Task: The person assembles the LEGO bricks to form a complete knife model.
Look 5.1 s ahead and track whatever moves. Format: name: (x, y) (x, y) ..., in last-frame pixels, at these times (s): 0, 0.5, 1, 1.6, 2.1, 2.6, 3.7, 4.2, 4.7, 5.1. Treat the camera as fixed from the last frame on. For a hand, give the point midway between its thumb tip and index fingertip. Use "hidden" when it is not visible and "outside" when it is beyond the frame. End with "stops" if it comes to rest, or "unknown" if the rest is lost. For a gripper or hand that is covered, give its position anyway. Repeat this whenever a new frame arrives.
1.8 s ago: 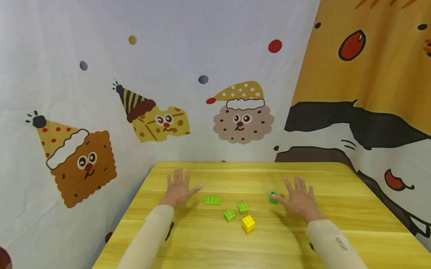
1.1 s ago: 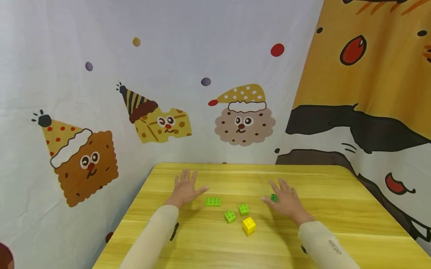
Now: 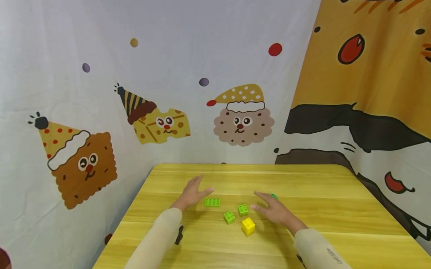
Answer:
long lime green plate: (212, 203) (212, 203) (212, 203) (212, 203) (212, 203) (212, 203) (212, 202) (215, 197) (220, 195) (227, 197)
left hand: (208, 182) (210, 185) (210, 188) (211, 193) (210, 197) (212, 199) (212, 205) (214, 199) (219, 197) (226, 199)
right hand: (255, 198) (252, 210) (252, 219) (250, 224) stops

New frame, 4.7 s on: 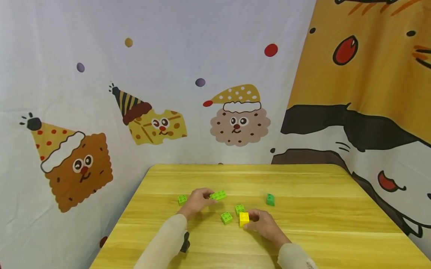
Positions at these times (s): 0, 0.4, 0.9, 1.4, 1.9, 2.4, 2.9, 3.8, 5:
long lime green plate: (218, 196) (225, 197) (232, 201) (238, 207) (241, 212) stops
left hand: (216, 198) (224, 199) (231, 203) (237, 210) (240, 214) stops

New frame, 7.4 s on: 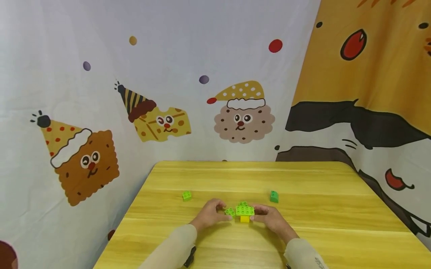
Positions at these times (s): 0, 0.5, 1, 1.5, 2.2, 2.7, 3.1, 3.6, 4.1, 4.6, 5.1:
small lime green square brick: (230, 212) (230, 213) (229, 212) (226, 202) (229, 194) (235, 195) (239, 197) (242, 201) (244, 205) stops
left hand: (230, 214) (231, 217) (229, 216) (227, 206) (230, 196) (235, 198) (240, 199) (243, 204) (245, 208) stops

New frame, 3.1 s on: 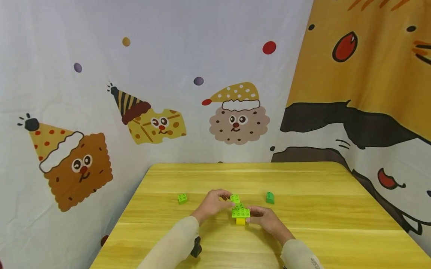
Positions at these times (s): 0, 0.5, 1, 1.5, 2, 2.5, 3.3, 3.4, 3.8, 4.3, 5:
small lime green square brick: (235, 199) (238, 203) (240, 207) stops
left hand: (236, 201) (239, 205) (241, 209) stops

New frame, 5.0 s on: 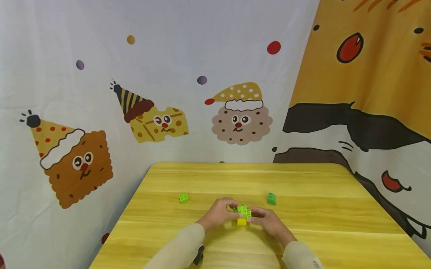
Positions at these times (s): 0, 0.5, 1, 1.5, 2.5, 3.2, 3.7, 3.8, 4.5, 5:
left hand: (244, 213) (234, 202) (215, 189) (200, 182) (180, 190) (182, 196) stops

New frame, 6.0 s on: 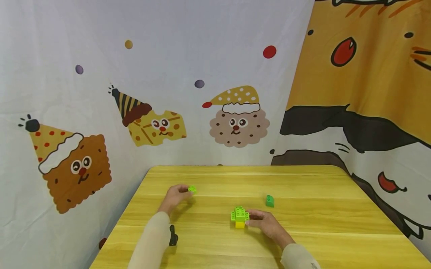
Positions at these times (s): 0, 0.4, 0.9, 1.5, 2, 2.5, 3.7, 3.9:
small lime green square brick: (193, 190) (201, 188) (212, 187) (222, 189) (230, 194) (237, 201) (240, 208) (240, 208)
left hand: (193, 191) (202, 190) (212, 188) (222, 190) (231, 196) (237, 202) (241, 211) (241, 212)

